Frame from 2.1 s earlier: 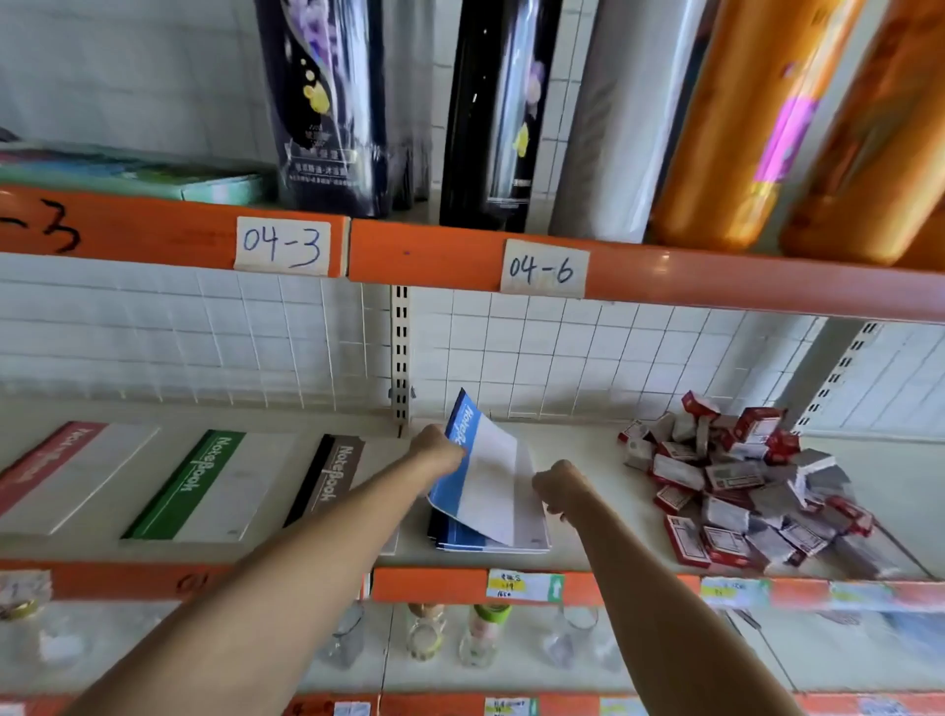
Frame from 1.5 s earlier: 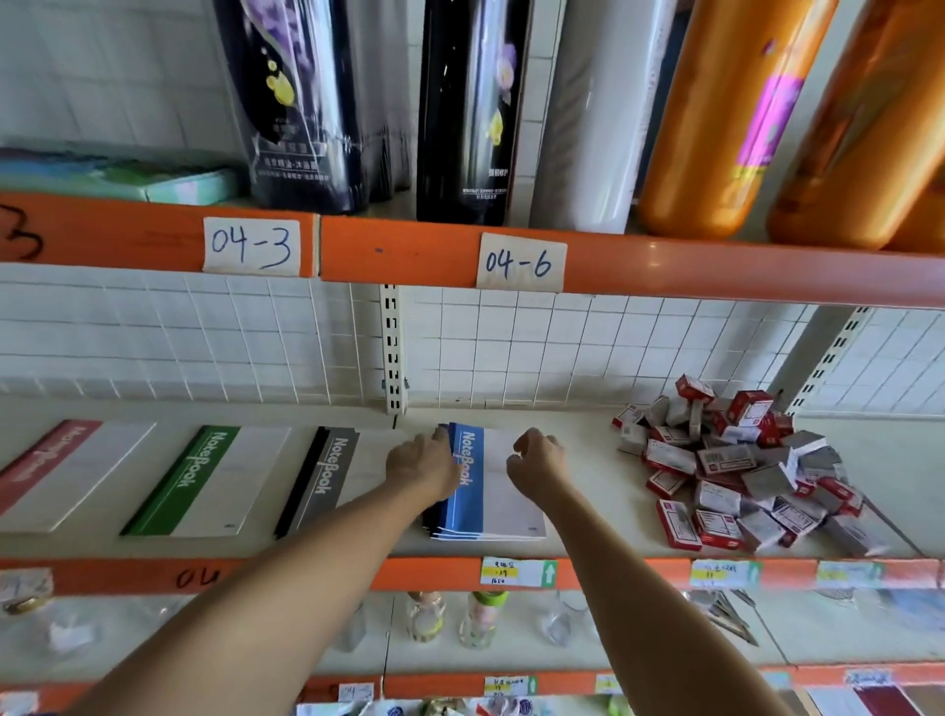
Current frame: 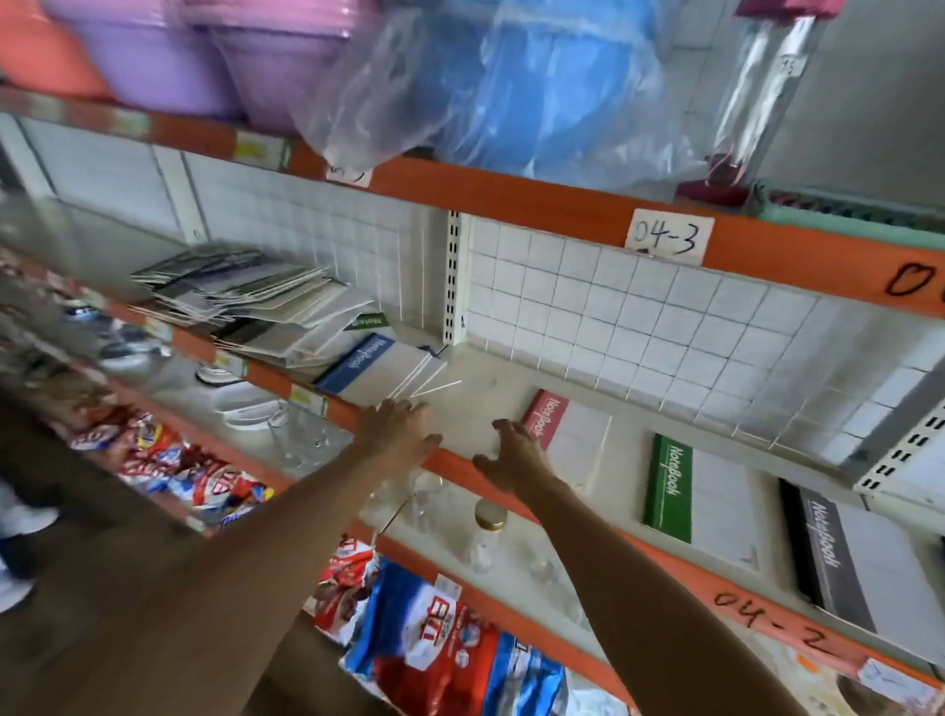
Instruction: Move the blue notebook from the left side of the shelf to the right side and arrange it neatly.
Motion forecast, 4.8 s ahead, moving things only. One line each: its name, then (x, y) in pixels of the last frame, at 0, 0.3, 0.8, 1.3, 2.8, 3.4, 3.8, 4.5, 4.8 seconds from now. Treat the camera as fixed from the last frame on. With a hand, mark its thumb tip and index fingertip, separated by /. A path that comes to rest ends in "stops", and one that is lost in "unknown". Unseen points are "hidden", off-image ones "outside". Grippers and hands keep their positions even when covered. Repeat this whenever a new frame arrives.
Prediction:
blue and white notebook: (372, 369) (372, 369) (410, 355) (422, 372) (411, 383) (456, 390) (591, 447) (902, 621) outside
blue and white notebook: hidden hidden (367, 361) (377, 366) (381, 355) (411, 365) (529, 402) (787, 536) (896, 566)
left hand: (440, 434)/(425, 406) (378, 394)/(362, 377) (365, 364)/(356, 357) (385, 370)/(367, 355) (365, 359)/(362, 355) (397, 345)/(397, 340) (508, 381)/(512, 372) (768, 502)/(764, 489) (871, 524)/(862, 511)
right hand: (473, 457)/(494, 421) (407, 410)/(421, 385) (395, 380)/(425, 373) (416, 385)/(458, 386) (390, 388)/(439, 418) (478, 419)/(484, 403) (613, 493)/(613, 477) (939, 695)/outside outside

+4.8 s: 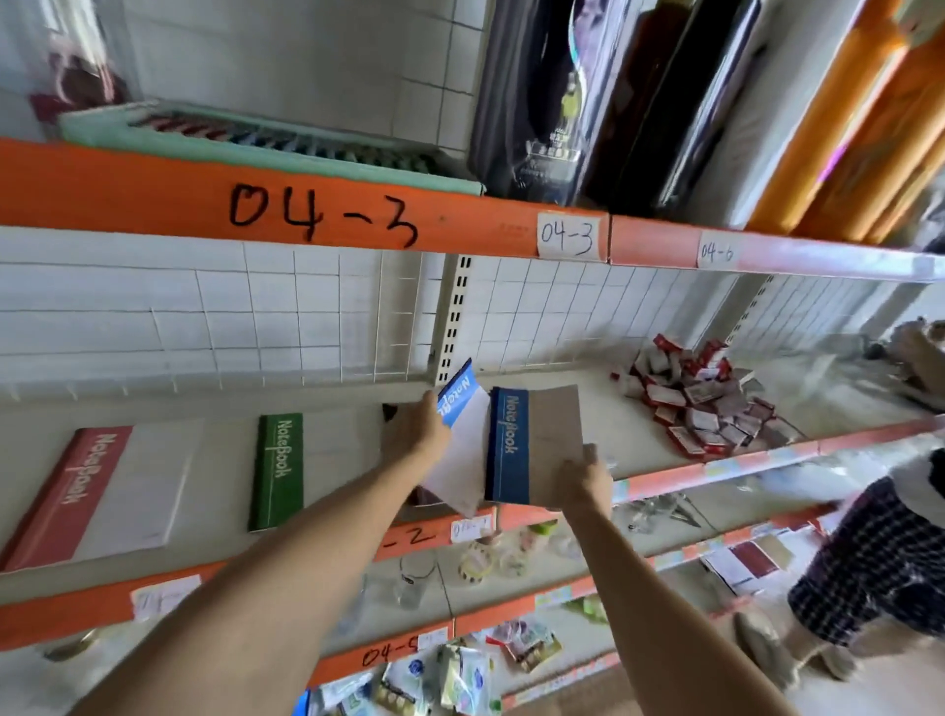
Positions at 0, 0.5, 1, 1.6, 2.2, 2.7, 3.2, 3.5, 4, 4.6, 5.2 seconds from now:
blue and white notebook: (533, 446) (565, 419) (568, 434) hidden hidden hidden hidden hidden hidden hidden hidden
blue and white notebook: (459, 438) (479, 396) (509, 410) (543, 431) (548, 419) stops
left hand: (434, 418)/(429, 409) (462, 382)/(453, 375) (504, 395)/(483, 387) (544, 415)/(520, 416) (437, 440)/(413, 419) (96, 591)/(52, 559) outside outside outside outside outside
right hand: (568, 476)/(568, 463) (588, 418)/(596, 413) (585, 421)/(588, 414) (599, 427)/(589, 415) (477, 456)/(476, 413) (184, 584)/(202, 505) outside outside outside outside outside

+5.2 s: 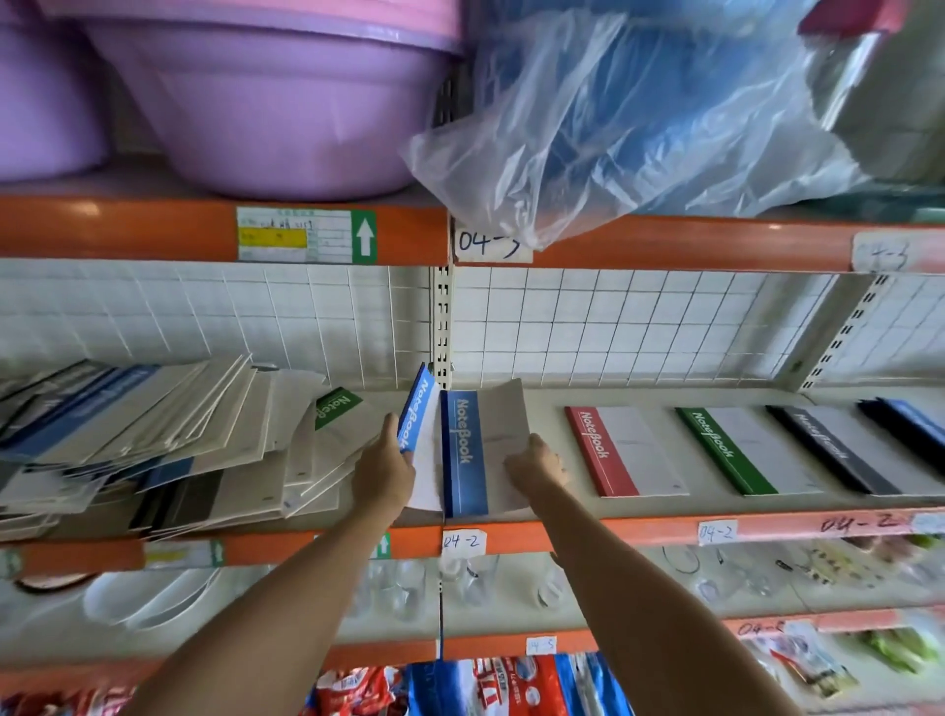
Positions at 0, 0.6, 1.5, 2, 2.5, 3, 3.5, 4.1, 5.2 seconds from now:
blue and white notebook: (487, 450) (590, 461) (944, 532) outside outside outside outside hidden hidden
blue and white notebook: (422, 440) (507, 424) (805, 478) (838, 438) (851, 410) (860, 405) (924, 433) (933, 435) (933, 435)
left hand: (404, 449)/(395, 426) (483, 437)/(481, 423) (812, 478)/(788, 471) (845, 425)/(824, 424) (849, 397)/(830, 395) (867, 393)/(848, 394) (940, 428)/(908, 414) outside/(924, 432) (708, 523)/(661, 498)
right hand: (516, 459)/(516, 453) (634, 486)/(627, 474) outside outside outside outside outside outside (752, 530)/(725, 470)

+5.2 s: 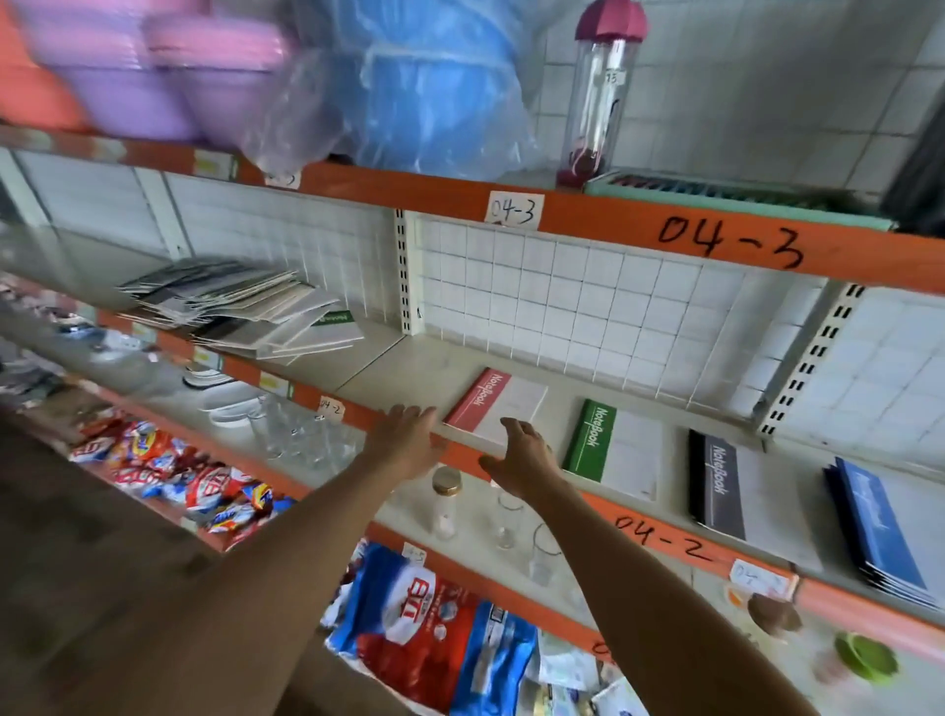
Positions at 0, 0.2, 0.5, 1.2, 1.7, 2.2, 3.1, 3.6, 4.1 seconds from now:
blue and white notebook: hidden hidden hidden hidden (243, 293) (258, 307) (267, 301) (286, 303) (284, 301)
blue and white notebook: (229, 286) (229, 286) (229, 286) (229, 286) (229, 286) (229, 286) (234, 298) (251, 302) (257, 296)
left hand: (447, 437)/(433, 413) (392, 425)/(378, 400) (336, 398)/(325, 382) (266, 308)/(260, 293) (220, 294)/(227, 289) (224, 308)/(228, 296) (241, 294)/(238, 295) (253, 309)/(260, 286) (249, 325)/(268, 295)
right hand: (480, 458)/(505, 418) (427, 450)/(451, 411) (368, 417)/(392, 383) (293, 330)/(315, 309) (228, 297)/(253, 283) (236, 323)/(276, 324) (270, 314)/(280, 307) (292, 315)/(301, 308) (284, 315)/(291, 309)

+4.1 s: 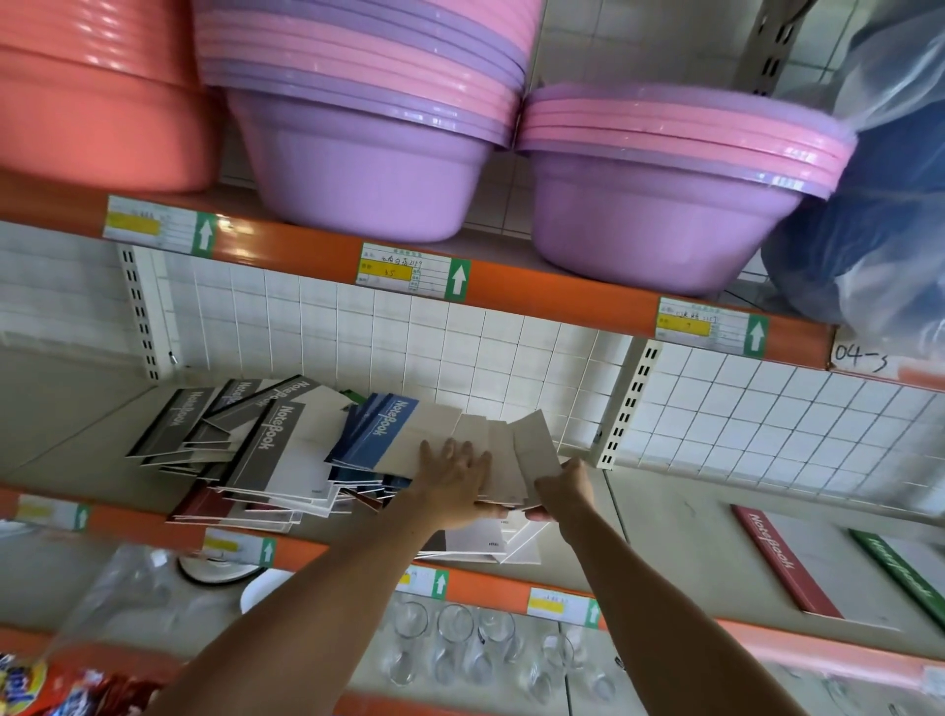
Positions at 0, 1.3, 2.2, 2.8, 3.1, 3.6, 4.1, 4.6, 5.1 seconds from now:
blue and white notebook: (529, 462) (488, 445) (533, 470) (729, 518) (847, 568) outside outside outside outside
blue and white notebook: (402, 438) (407, 435) (461, 448) (622, 490) (724, 522) (851, 580) (944, 575) outside outside
left hand: (503, 513)/(486, 451) (442, 458)/(386, 429) (446, 428)/(441, 404) (618, 479)/(607, 463) (730, 513)/(716, 499) (849, 565)/(833, 549) outside/(925, 542) outside outside
right hand: (545, 486)/(552, 475) (516, 465)/(523, 451) (543, 504)/(532, 486) (767, 549)/(757, 526) (897, 608)/(876, 587) outside outside outside outside

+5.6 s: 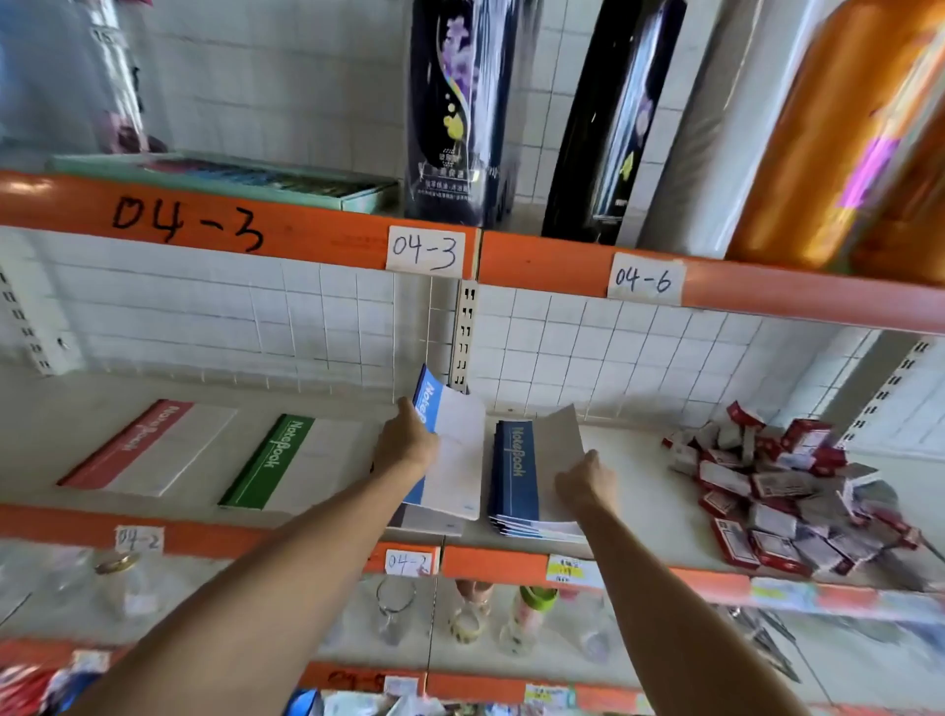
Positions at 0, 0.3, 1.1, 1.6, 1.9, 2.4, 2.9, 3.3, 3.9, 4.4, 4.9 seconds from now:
blue and white notebook: (447, 443) (467, 442) (546, 474) (546, 474) (546, 474) (546, 474) hidden hidden hidden hidden hidden
left hand: (421, 435)/(408, 413) (442, 428)/(433, 416) (518, 454)/(496, 456) (458, 443)/(448, 414) (320, 438)/(306, 406) (48, 461)/(39, 426) outside outside outside outside outside
right hand: (569, 478)/(580, 468) (566, 486)/(582, 476) (582, 486)/(582, 474) (473, 458)/(487, 430) (342, 460)/(362, 421) (78, 470)/(127, 419) outside outside outside outside outside

